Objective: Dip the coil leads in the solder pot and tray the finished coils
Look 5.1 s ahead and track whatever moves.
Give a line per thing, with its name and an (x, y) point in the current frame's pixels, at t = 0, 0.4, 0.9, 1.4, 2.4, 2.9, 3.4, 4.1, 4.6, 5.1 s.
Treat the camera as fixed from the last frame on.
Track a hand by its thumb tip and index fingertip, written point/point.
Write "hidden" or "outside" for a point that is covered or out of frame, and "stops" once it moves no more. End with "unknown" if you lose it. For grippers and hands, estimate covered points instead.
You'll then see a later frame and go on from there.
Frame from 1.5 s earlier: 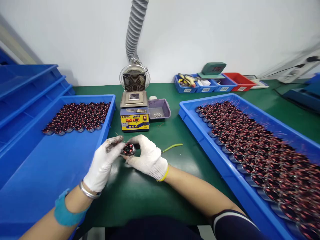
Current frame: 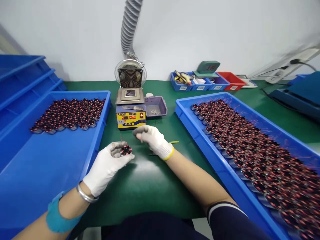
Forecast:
copper-wound coil with wire leads: (126, 151) (126, 146) (127, 147) (123, 158) (139, 81) (134, 80) (130, 79) (137, 83) (157, 95) (216, 110)
left hand: (134, 154)/(127, 144) (127, 146)/(122, 141) (108, 137)/(107, 138) (105, 136)/(103, 136) (129, 162)/(129, 151) stops
right hand: (135, 136)/(133, 131) (123, 156)/(122, 141) (122, 157)/(122, 141) (121, 168)/(119, 152) (136, 81)/(137, 82) unknown

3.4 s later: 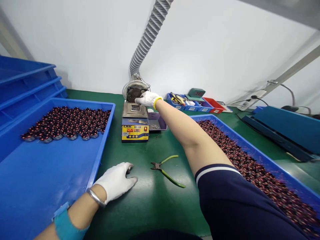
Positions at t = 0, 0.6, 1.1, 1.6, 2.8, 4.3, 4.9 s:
copper-wound coil with wire leads: (139, 97) (149, 102) (168, 114) (210, 130) hidden hidden hidden
copper-wound coil with wire leads: hidden hidden hidden hidden (88, 138) (132, 91) (131, 92)
right hand: (135, 99)/(139, 99) (145, 100)/(144, 103) (168, 118)/(160, 113) (203, 133)/(203, 125) (144, 160)/(144, 144) (131, 94)/(135, 96) (128, 100)/(134, 97)

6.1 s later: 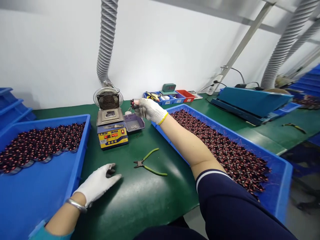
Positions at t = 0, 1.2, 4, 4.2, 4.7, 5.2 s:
copper-wound coil with wire leads: hidden hidden (41, 160) (42, 160) (98, 152) (113, 101)
left hand: (120, 173)/(115, 163) (119, 175)/(115, 164) (51, 153)/(44, 154) (55, 153)/(49, 157) (109, 149)/(96, 153) (121, 170)/(117, 159)
right hand: (134, 100)/(133, 102) (126, 97)/(126, 93) (147, 160)/(150, 129) (123, 172)/(129, 140) (101, 159)/(97, 144) (109, 100)/(111, 103)

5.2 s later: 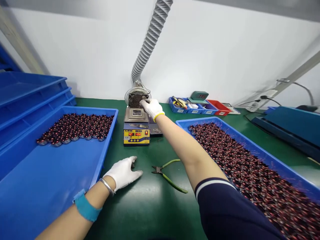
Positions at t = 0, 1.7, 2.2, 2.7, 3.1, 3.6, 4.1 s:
copper-wound coil with wire leads: (145, 101) (181, 109) (195, 130) hidden hidden hidden hidden
copper-wound coil with wire leads: hidden hidden hidden (95, 139) (94, 138) (103, 137) (89, 143)
left hand: (141, 172)/(136, 158) (142, 171)/(136, 159) (140, 160)/(134, 151) (103, 139)/(92, 133) (103, 138)/(93, 134) (107, 137)/(101, 132) (102, 139)/(98, 143)
right hand: (141, 100)/(142, 103) (179, 108)/(178, 104) (189, 132)/(195, 132) (181, 122)/(189, 115) (141, 154)/(143, 141) (133, 183)/(129, 170) (133, 179)/(130, 165)

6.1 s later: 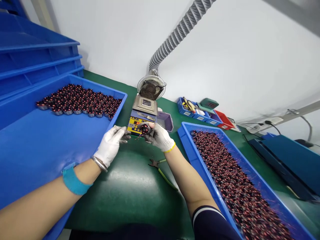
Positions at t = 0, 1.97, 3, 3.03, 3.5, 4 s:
copper-wound coil with wire leads: (145, 129) (150, 89) (184, 120) (185, 121) (197, 133) hidden
left hand: (127, 126)/(126, 129) (138, 142)/(133, 137) (136, 151)/(136, 144) (136, 151)/(136, 144) (140, 145)/(133, 137) (69, 111)/(50, 108)
right hand: (148, 122)/(143, 125) (149, 83)/(149, 91) unknown

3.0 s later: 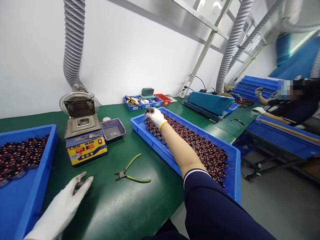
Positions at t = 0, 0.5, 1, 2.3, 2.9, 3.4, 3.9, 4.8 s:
copper-wound coil with wire leads: (130, 119) (146, 122) hidden hidden hidden hidden hidden hidden
copper-wound coil with wire leads: hidden hidden outside (81, 179) (86, 190) (86, 196) (84, 187) (81, 187)
left hand: (87, 183)/(89, 173) (85, 174)/(81, 169) outside (99, 170)/(83, 170) (81, 183)/(87, 159) (80, 188)/(80, 163) outside/(26, 174) outside/(23, 194)

